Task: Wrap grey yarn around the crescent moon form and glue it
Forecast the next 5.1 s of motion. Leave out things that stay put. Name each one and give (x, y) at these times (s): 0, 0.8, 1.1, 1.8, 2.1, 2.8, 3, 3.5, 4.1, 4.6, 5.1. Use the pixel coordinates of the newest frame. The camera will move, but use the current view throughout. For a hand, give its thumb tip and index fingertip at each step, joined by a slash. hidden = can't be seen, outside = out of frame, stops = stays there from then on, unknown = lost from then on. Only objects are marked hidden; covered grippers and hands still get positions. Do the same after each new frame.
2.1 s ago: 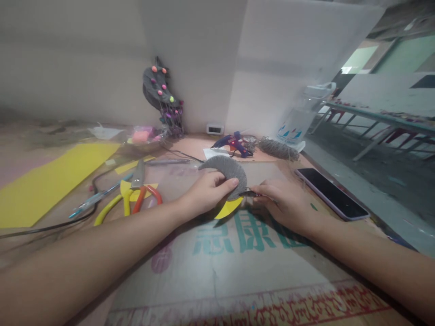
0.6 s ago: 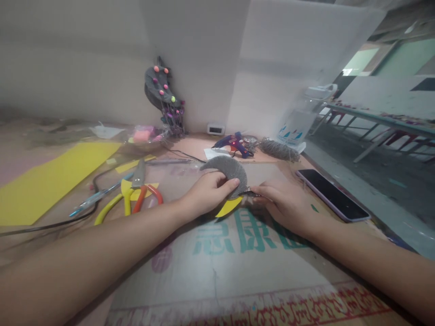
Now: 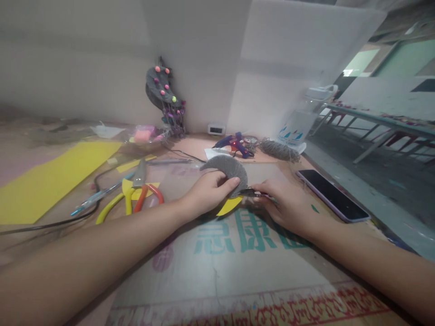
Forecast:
yellow crescent wrapped in grey yarn: (237, 170) (237, 171) (237, 171) (237, 171) (238, 172) (237, 171) (237, 171) (233, 168) (227, 162) (228, 163) (224, 160)
small thread snips: (254, 192) (252, 195) (252, 195) (252, 194) (252, 195) (254, 194) (253, 195) (273, 209) (262, 181) (254, 184) (261, 181)
left hand: (241, 179)/(227, 196) (242, 180)/(228, 197) (242, 181)/(228, 197) (241, 181)/(228, 197) (242, 181)/(227, 197) (242, 180)/(228, 197) (242, 180)/(228, 196) (239, 175)/(227, 191) (232, 164)/(236, 175) (234, 166)/(240, 177) (227, 162)/(226, 171)
right hand: (259, 196)/(251, 192) (258, 196)/(251, 193) (257, 196)/(251, 194) (256, 197)/(249, 192) (254, 198)/(249, 194) (254, 199)/(250, 192) (255, 199)/(250, 193) (265, 208)/(257, 202) (260, 188)/(258, 178) (258, 189)/(254, 182) (262, 187)/(257, 175)

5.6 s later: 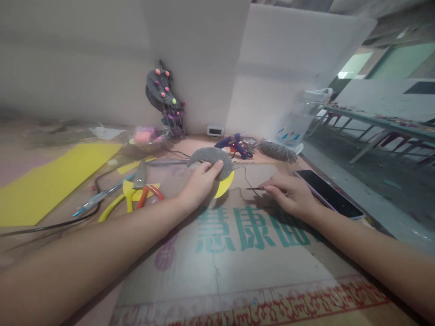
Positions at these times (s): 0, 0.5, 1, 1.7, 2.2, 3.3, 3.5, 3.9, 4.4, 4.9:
yellow crescent wrapped in grey yarn: (220, 158) (215, 155) (205, 153) (229, 160) (220, 156) (230, 163) (229, 163) (233, 164) stops
small thread snips: (260, 188) (256, 188) (262, 180) (220, 176) (191, 173) stops
left hand: (224, 160)/(221, 175) (215, 158)/(216, 170) (205, 152)/(211, 159) (230, 166)/(226, 178) (221, 159)/(218, 173) (233, 173)/(223, 183) (232, 173)/(222, 182) (234, 174)/(224, 185) (237, 176)/(230, 187) (238, 176)/(230, 184)
right hand: (265, 187)/(262, 193) (261, 190)/(258, 189) (267, 183)/(262, 181) (221, 158)/(214, 158) (256, 166)/(244, 178) (240, 184)/(235, 177) (239, 186)/(237, 187) (240, 187)/(237, 188) (244, 185)/(246, 191) (245, 185)/(246, 187)

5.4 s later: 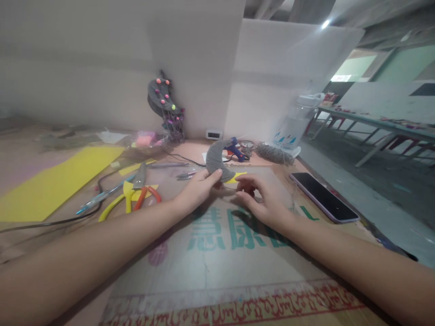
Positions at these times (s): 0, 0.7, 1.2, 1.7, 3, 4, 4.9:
yellow crescent wrapped in grey yarn: (215, 162) (219, 165) (222, 169) (222, 169) (220, 168) (221, 171) (222, 174)
small thread snips: (188, 176) (188, 176) (188, 176) (188, 176) (237, 166) (251, 191) (249, 194)
left hand: (224, 169)/(224, 181) (227, 171)/(226, 183) (232, 181)/(228, 188) (233, 181)/(230, 185) (231, 181)/(234, 182) (230, 184)/(230, 186) (232, 188)/(231, 192)
right hand: (237, 193)/(235, 182) (244, 179)/(246, 187) (237, 187)/(239, 192) (239, 185)/(241, 195) (233, 162)/(230, 158) (253, 193)/(243, 187) (252, 195)/(241, 189)

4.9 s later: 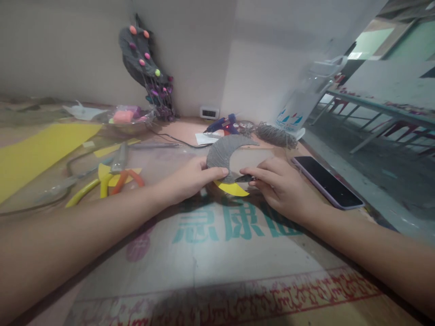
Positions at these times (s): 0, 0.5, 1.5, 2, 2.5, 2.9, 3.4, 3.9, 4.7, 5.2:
small thread snips: (248, 178) (248, 176) (247, 182) (248, 182) (250, 177) (250, 177) (249, 177) (249, 178) (263, 182) (263, 182)
right hand: (252, 180)/(240, 173) (254, 179)/(241, 169) (251, 183)/(239, 175) (254, 183)/(241, 176) (254, 180)/(242, 173) (253, 180)/(243, 173) (253, 180)/(243, 174) (253, 179)/(242, 174) (246, 182)/(245, 188) (243, 183)/(245, 189)

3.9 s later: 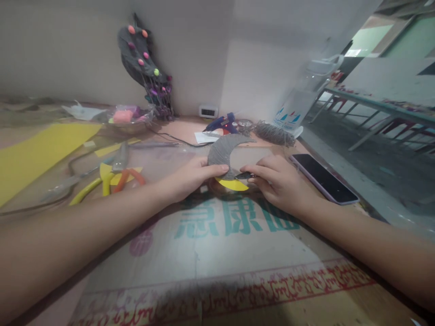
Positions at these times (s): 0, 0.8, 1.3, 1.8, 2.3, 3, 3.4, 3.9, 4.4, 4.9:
small thread snips: (247, 176) (262, 179) (261, 179) (249, 173) (245, 175) (245, 175) (249, 173) (253, 168) (262, 174) (262, 171)
right hand: (252, 176)/(241, 171) (244, 179)/(244, 185) (242, 180)/(244, 186) (252, 179)/(247, 169) (250, 178)/(245, 174) (249, 177)/(245, 176) (252, 176)/(247, 173) (255, 173)/(250, 167) (245, 174)/(250, 184) (248, 168)/(256, 183)

